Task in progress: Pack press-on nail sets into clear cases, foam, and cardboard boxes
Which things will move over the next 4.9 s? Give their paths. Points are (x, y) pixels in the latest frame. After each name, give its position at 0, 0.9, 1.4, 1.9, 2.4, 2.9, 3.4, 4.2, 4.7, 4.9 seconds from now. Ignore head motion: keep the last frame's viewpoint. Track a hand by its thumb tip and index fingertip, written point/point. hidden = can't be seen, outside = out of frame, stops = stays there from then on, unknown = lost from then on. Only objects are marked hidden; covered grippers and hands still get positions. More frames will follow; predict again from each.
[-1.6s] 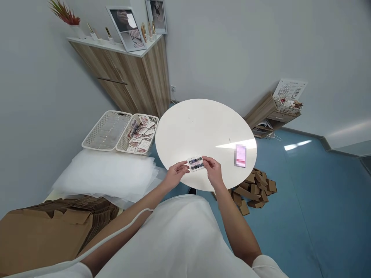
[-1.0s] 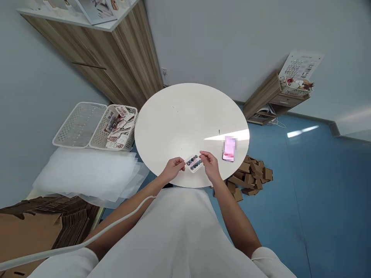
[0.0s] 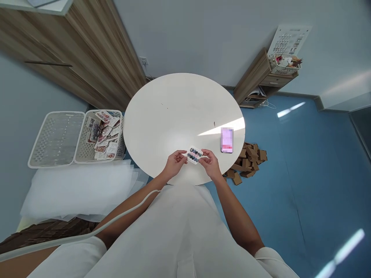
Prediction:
white card of dark press-on nails: (194, 155) (162, 152) (144, 152) (144, 153) (141, 145) (142, 142) stops
left hand: (187, 158)/(187, 153) (158, 159)/(157, 150) (143, 158)/(142, 152) (143, 161)/(140, 152) (141, 156)/(138, 146) (140, 154)/(137, 144) (139, 156)/(134, 147) (143, 186)/(143, 180) (101, 217)/(104, 205) (87, 218)/(92, 205)
right hand: (200, 160)/(202, 151) (164, 157)/(168, 146) (148, 157)/(148, 147) (147, 160)/(154, 149) (144, 153)/(149, 144) (144, 151)/(149, 142) (145, 159)/(149, 147) (160, 177)/(160, 174) (122, 192)/(128, 195) (106, 202)/(115, 199)

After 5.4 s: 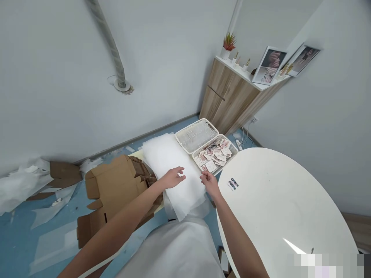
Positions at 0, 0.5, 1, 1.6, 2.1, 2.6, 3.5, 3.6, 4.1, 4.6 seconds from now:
clear hinged plastic case: hidden hidden (190, 146) (191, 140) (195, 155) (203, 215) (259, 250) (263, 251) (286, 266) (279, 261)
left hand: (186, 177)/(185, 170) (189, 152)/(187, 147) (192, 148)/(190, 146) (191, 141)/(187, 136) (189, 155)/(191, 153) (200, 207)/(202, 201) (256, 246)/(249, 235) (260, 245)/(256, 237) (274, 274)/(277, 240) (272, 271)/(275, 247)
right hand: (202, 176)/(201, 173) (192, 151)/(192, 145) (191, 149)/(191, 147) (196, 138)/(193, 134) (203, 150)/(201, 147) (218, 211)/(216, 201) (275, 269)/(275, 258) (279, 270)/(278, 260) outside outside/(292, 268)

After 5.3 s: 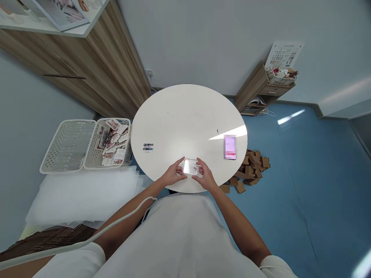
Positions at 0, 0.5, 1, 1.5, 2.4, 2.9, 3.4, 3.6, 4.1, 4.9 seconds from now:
clear hinged plastic case: (191, 167) (190, 168) (194, 168) (194, 170) (189, 166) (189, 164) (189, 160) (189, 160) (189, 158) (187, 156)
left hand: (187, 177)/(185, 158) (188, 179)/(186, 160) (192, 179)/(190, 161) (190, 178)/(188, 166) (184, 176)/(183, 167) (185, 177)/(183, 168) (186, 173)/(185, 165) (185, 173)/(184, 165) (166, 175)/(166, 168) (149, 155)/(146, 144)
right hand: (193, 178)/(196, 164) (193, 180)/(195, 168) (198, 180)/(201, 168) (201, 167)/(199, 164) (192, 174)/(194, 164) (193, 174)/(194, 166) (192, 172)/(194, 161) (192, 173)/(194, 161) (189, 169)/(188, 162) (155, 154)/(156, 143)

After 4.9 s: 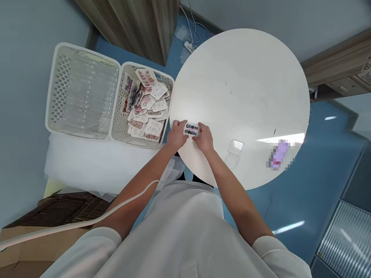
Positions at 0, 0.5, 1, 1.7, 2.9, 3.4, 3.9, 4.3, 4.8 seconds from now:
white card of dark press-on nails: (191, 130) (194, 133) (225, 159) (232, 159) (231, 170) (238, 186) (239, 190) (239, 190) (243, 189)
clear hinged plastic case: (234, 156) (234, 156) (234, 156) (231, 154) (231, 164) (238, 178) (239, 183) (237, 186) (241, 186)
left hand: (188, 137)/(186, 122) (190, 140)/(189, 124) (217, 164)/(221, 149) (223, 164)/(227, 152) (224, 168)/(222, 159) (228, 185)/(227, 171) (228, 185)/(228, 173) (227, 182)/(229, 175) (234, 189)/(230, 180)
right hand: (194, 137)/(198, 123) (196, 142)/(201, 127) (226, 166)/(230, 151) (230, 166)/(234, 153) (235, 174)/(237, 162) (250, 181)/(243, 172) (251, 181)/(247, 172) (246, 184)/(244, 178) (252, 189)/(248, 176)

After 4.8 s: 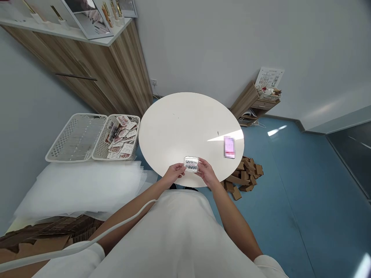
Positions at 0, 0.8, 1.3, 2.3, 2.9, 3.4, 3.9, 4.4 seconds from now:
white card of dark press-on nails: (191, 164) (198, 164) (179, 161) (149, 141) stops
clear hinged plastic case: (191, 164) (198, 164) (179, 161) (150, 141) stops
left hand: (186, 168)/(187, 168) (195, 169)/(192, 165) (174, 165)/(172, 160) (150, 149)/(145, 142) (151, 153)/(143, 142) (154, 165)/(144, 156) (137, 197)/(133, 193) (101, 206)/(102, 200)
right hand: (199, 164)/(198, 159) (204, 168)/(203, 165) (184, 164)/(184, 160) (155, 150)/(157, 143) (154, 152)/(160, 140) (162, 163)/(167, 150) (146, 180)/(146, 168) (113, 202)/(113, 195)

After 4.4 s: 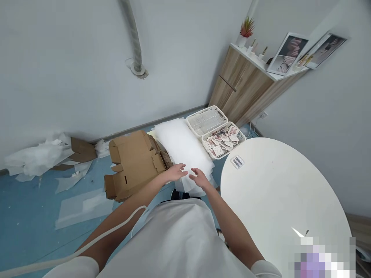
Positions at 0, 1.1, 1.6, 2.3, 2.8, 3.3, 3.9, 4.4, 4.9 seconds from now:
white foam sheet: (183, 148) (180, 146) (182, 150) (194, 169) (208, 181) (256, 204) (253, 210) (254, 208) (260, 203)
left hand: (189, 172)/(186, 166) (189, 158)/(184, 153) (183, 152)/(175, 147) (186, 163)/(185, 160) (198, 176)/(195, 162) (247, 195)/(247, 178) (242, 204)/(246, 192) (242, 219)/(248, 208) (245, 215)/(250, 201)
right hand: (190, 175)/(191, 169) (192, 146)/(191, 146) (192, 147)/(192, 147) (205, 179)/(206, 171) (226, 192)/(220, 182) (267, 239)/(271, 227) (262, 240)/(272, 234) (253, 236)/(261, 226) (259, 231)/(270, 225)

